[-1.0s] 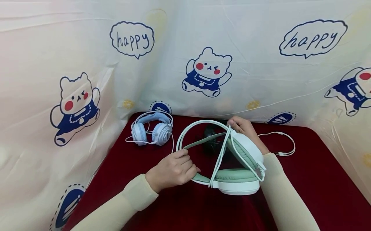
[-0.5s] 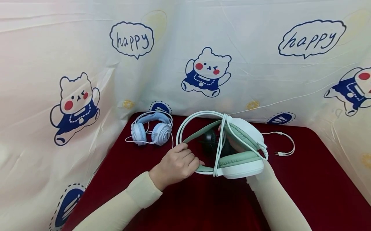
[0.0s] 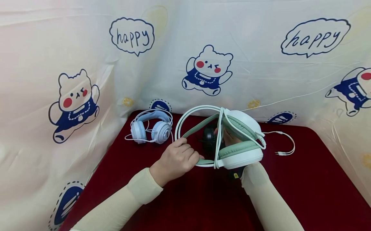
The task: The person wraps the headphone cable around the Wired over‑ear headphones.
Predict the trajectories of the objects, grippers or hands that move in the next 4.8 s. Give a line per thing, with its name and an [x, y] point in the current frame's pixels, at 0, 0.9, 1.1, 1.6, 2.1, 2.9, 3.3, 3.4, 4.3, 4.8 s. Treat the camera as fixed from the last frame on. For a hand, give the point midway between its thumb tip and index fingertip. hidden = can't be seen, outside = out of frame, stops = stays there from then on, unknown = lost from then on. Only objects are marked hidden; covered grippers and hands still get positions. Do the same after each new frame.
white and green wired headphones: [223, 138] [218, 128] [217, 127] [215, 125] [210, 121] [205, 118] [203, 116] [201, 114] [199, 120] [201, 125]
left hand: [193, 156] [191, 147] [190, 145] [186, 142] [182, 138] [180, 135] [178, 134] [178, 133] [175, 138] [176, 143]

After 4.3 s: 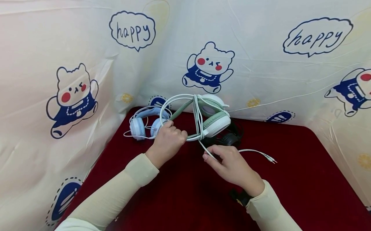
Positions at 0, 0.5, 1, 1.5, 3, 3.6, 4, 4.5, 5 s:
white and green wired headphones: [199, 117] [202, 123] [204, 128] [205, 131] [208, 140] [208, 144] [209, 145] [210, 150] [210, 151]
left hand: [175, 135] [176, 141] [177, 146] [178, 148] [180, 156] [179, 159] [178, 160] [176, 162] [176, 163]
right hand: [199, 159] [204, 153] [206, 151] [207, 150] [214, 148] [215, 146] [218, 142] [219, 139] [223, 137]

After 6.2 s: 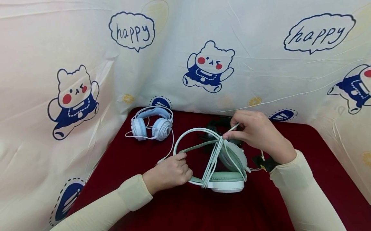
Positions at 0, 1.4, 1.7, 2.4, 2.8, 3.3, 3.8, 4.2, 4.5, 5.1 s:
white and green wired headphones: [213, 160] [215, 165] [216, 165] [216, 164] [215, 164] [216, 167] [218, 165] [218, 163] [219, 162] [221, 154]
left hand: [180, 170] [180, 172] [181, 172] [183, 173] [183, 173] [184, 175] [185, 175] [185, 173] [186, 173] [189, 170]
right hand: [224, 136] [222, 128] [222, 128] [221, 128] [222, 128] [225, 131] [225, 130] [225, 127] [222, 127] [217, 128]

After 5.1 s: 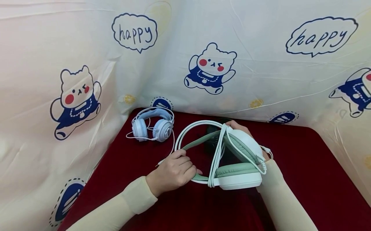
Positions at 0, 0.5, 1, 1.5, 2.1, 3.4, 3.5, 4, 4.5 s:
white and green wired headphones: [222, 156] [223, 149] [222, 145] [220, 138] [217, 131] [211, 122] [210, 122] [207, 120] [202, 118]
left hand: [190, 171] [193, 168] [193, 163] [192, 157] [190, 149] [184, 139] [184, 138] [182, 137] [179, 135]
right hand: [219, 130] [217, 131] [206, 136] [205, 144] [199, 150] [198, 160] [198, 161] [195, 163] [200, 156]

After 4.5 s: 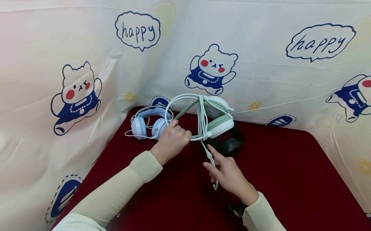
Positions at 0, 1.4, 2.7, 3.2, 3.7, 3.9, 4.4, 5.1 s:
white and green wired headphones: [203, 117] [196, 117] [201, 131] [207, 140] [211, 150] [212, 157] [213, 162] [213, 166]
left hand: [179, 135] [175, 134] [173, 148] [177, 153] [181, 161] [181, 165] [180, 169] [180, 171]
right hand: [200, 155] [215, 155] [225, 143] [222, 135] [219, 129] [219, 132] [220, 134] [223, 135]

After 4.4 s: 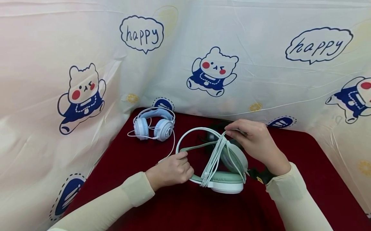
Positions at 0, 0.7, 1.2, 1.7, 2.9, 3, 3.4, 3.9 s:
white and green wired headphones: [214, 161] [214, 165] [215, 167] [215, 169] [211, 168] [211, 168] stops
right hand: [221, 133] [224, 134] [225, 137] [222, 139] [216, 145] [217, 146] [218, 149] [218, 149]

